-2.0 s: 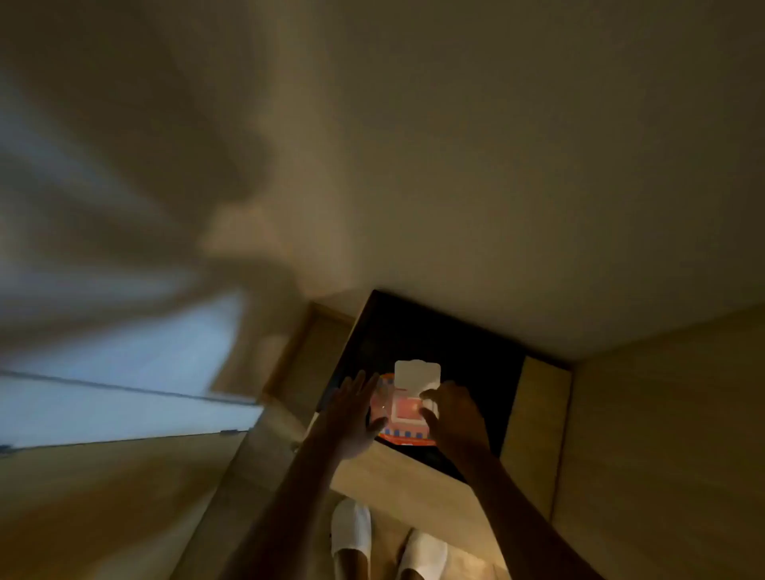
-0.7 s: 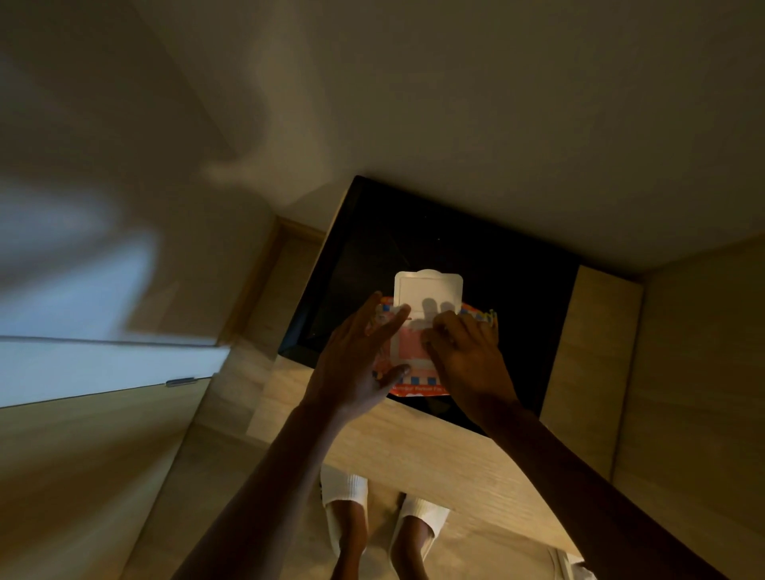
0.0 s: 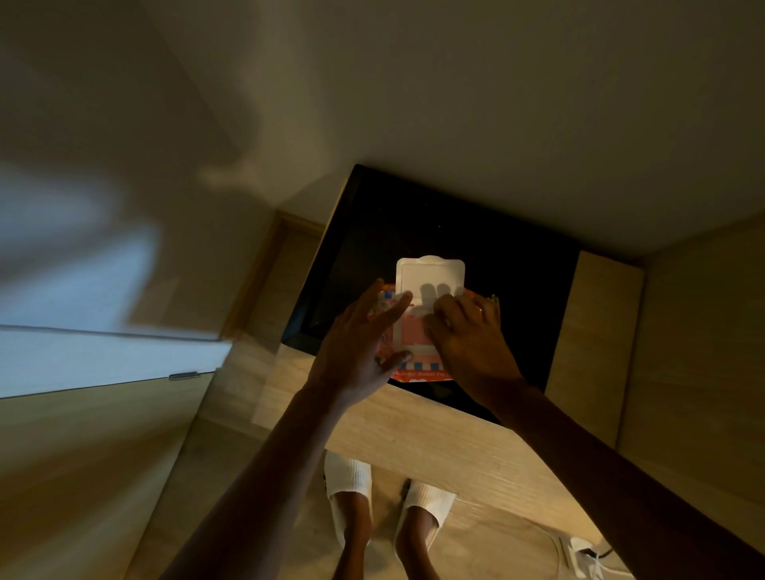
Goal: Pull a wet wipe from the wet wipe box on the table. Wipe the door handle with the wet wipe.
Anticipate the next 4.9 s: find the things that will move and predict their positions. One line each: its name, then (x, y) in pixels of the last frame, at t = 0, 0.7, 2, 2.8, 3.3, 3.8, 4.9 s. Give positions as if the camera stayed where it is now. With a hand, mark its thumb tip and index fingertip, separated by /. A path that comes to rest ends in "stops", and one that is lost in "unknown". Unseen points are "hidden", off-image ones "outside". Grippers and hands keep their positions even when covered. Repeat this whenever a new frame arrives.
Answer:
white wet wipe: hidden hidden hidden (451, 331) (470, 314) (499, 341) hidden
left hand: (413, 353)/(402, 291) (411, 356)/(401, 293) (416, 357)/(406, 295) (410, 353)/(401, 293) (411, 352)/(403, 293) (473, 371)/(469, 316) unknown
right hand: (435, 362)/(440, 320) (437, 360)/(439, 330) (438, 364)/(436, 332) (463, 322)/(462, 326) (510, 286)/(498, 292) (561, 262)/(543, 279) unknown

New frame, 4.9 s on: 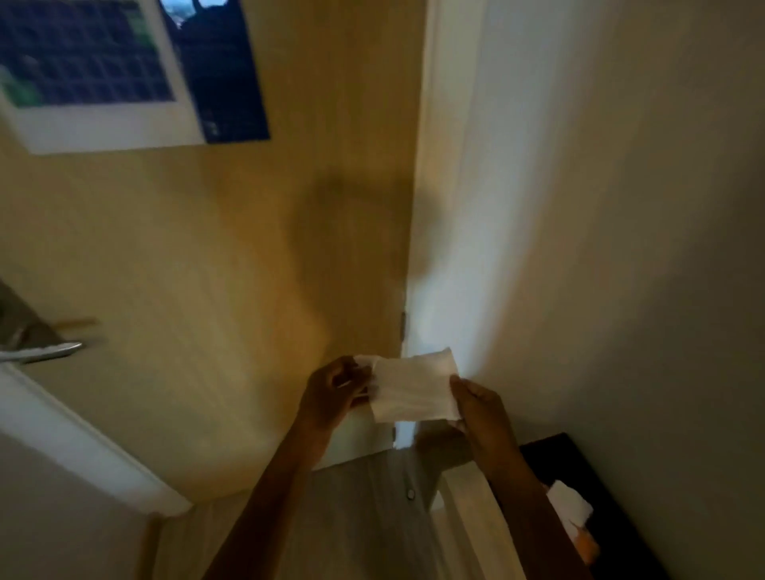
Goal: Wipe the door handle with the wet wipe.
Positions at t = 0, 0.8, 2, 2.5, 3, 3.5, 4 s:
white wet wipe: (414, 387) outside (69, 370) (46, 368) (61, 369) (62, 365) (54, 323)
left hand: (361, 380)/(361, 372) outside (26, 382)/(32, 382) outside outside outside outside
right hand: (444, 377)/(434, 384) outside/(6, 479) (71, 329)/(65, 326) (51, 332)/(58, 323) (53, 349)/(52, 342) (54, 350)/(53, 341) (43, 314)/(47, 315)

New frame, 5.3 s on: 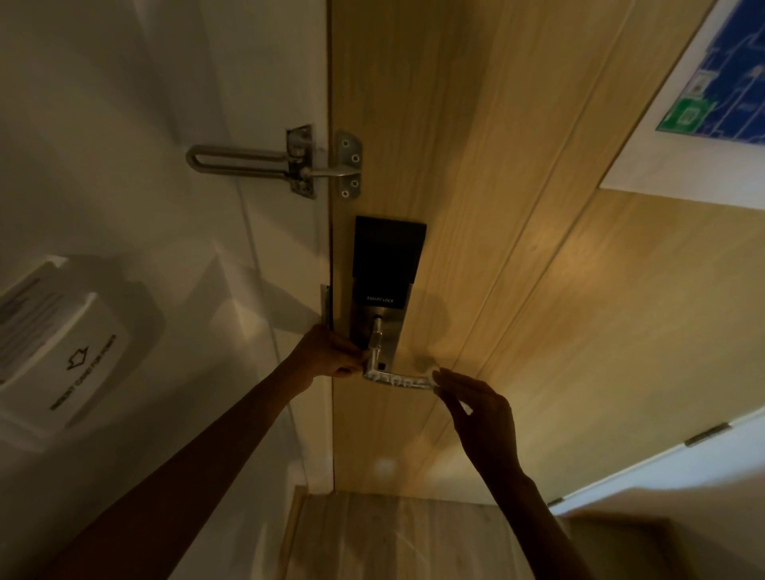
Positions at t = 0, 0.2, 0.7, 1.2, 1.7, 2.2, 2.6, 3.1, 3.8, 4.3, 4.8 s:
white wet wipe: (438, 380) (438, 381) (435, 383) (428, 388) (433, 391) (429, 389) (424, 384) (415, 383) (429, 385) (413, 383) (425, 384)
right hand: (439, 396)/(439, 373) (436, 394)/(434, 371) (436, 404)/(434, 379) (432, 383)/(431, 370) (429, 389)/(426, 372) (421, 387)/(417, 369) (429, 392)/(426, 378) (424, 396)/(422, 377) (434, 401)/(432, 380) (419, 399)/(417, 378) (430, 403)/(427, 379)

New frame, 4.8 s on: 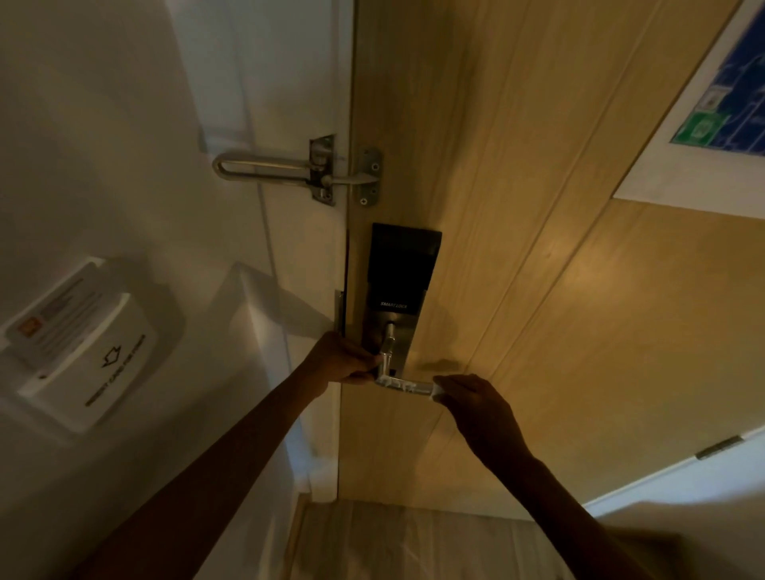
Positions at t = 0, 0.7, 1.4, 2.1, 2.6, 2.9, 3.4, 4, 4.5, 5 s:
white wet wipe: (436, 390) (415, 371) (413, 388) (423, 390) (464, 358) (431, 369) (433, 380) (424, 394) (431, 399) (431, 393)
right hand: (440, 409)/(437, 385) (418, 375)/(411, 365) (421, 403)/(415, 383) (436, 402)/(429, 387) (466, 340)/(459, 329) (445, 359)/(449, 344) (429, 379)/(441, 354) (442, 389)/(440, 369) (430, 383)/(425, 385) (440, 392)/(432, 380)

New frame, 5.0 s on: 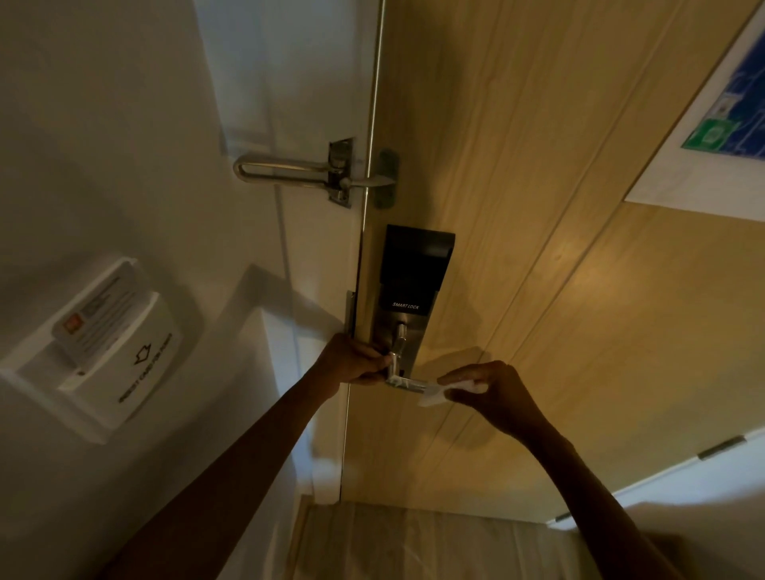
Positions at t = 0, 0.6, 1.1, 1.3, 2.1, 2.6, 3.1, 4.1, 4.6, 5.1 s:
white wet wipe: (441, 393) (421, 394) (422, 392) (422, 394) (439, 396) (429, 396) (444, 396) (423, 395) (396, 390) (400, 359)
left hand: (388, 361)/(382, 358) (387, 361)/(383, 360) (389, 363)/(386, 361) (387, 354)/(382, 363) (376, 319)/(376, 355) (377, 320)/(373, 354) (375, 317)/(366, 352) (376, 317)/(373, 357) stops
right hand: (450, 392)/(442, 380) (433, 397)/(430, 376) (437, 399)/(436, 377) (427, 392)/(430, 380) (450, 408)/(445, 390) (438, 412)/(433, 393) (448, 397)/(443, 383) (426, 398)/(426, 380) (410, 403)/(409, 383) (405, 363)/(408, 359)

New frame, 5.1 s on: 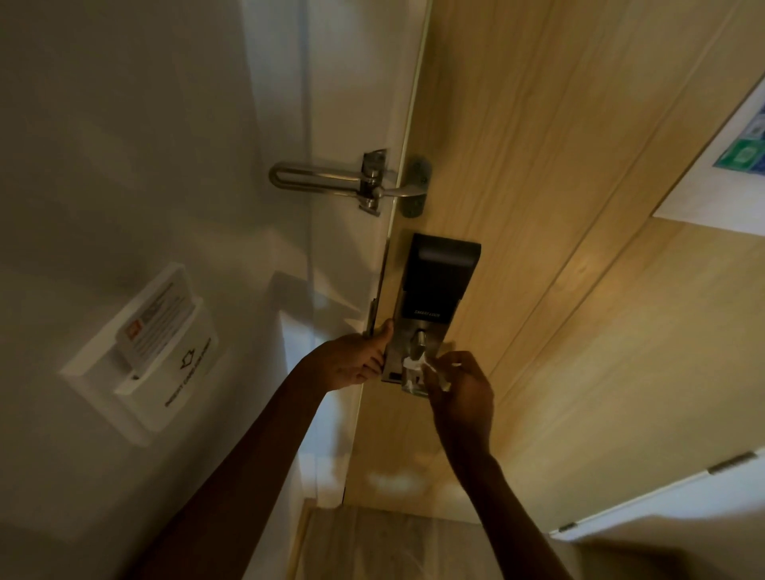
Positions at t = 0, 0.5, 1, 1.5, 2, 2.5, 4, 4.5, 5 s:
white wet wipe: (418, 366) (401, 372) (420, 384) (426, 388) (407, 374) (424, 385) (399, 397) (414, 393) (417, 381)
right hand: (423, 370)/(426, 366) (400, 382)/(402, 374) (425, 402)/(430, 384) (422, 388)/(421, 388) (412, 379)/(410, 384) (436, 380)/(436, 399) (403, 403)/(392, 389) (415, 402)/(408, 387) (409, 384)/(410, 387)

